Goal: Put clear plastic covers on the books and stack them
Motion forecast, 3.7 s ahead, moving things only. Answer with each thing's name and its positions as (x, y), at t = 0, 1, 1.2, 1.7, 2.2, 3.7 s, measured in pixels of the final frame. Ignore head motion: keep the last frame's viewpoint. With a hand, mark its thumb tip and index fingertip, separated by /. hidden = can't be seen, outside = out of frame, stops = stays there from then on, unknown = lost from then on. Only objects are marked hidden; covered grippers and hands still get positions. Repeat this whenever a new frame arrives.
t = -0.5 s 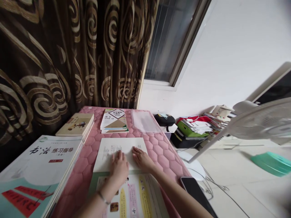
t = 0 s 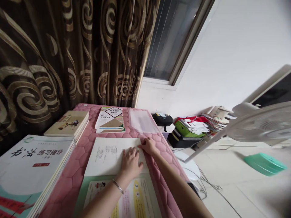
left hand: (143, 162)/(139, 151) (143, 163)/(141, 153) (143, 163)/(141, 153) (143, 163)/(141, 153) (136, 158)/(136, 149) (106, 139)/(104, 136)
right hand: (139, 145)/(142, 144) (139, 138)/(143, 139) (140, 143)/(143, 144) (139, 140)/(143, 142) (136, 148)/(134, 142) (156, 204)/(160, 211)

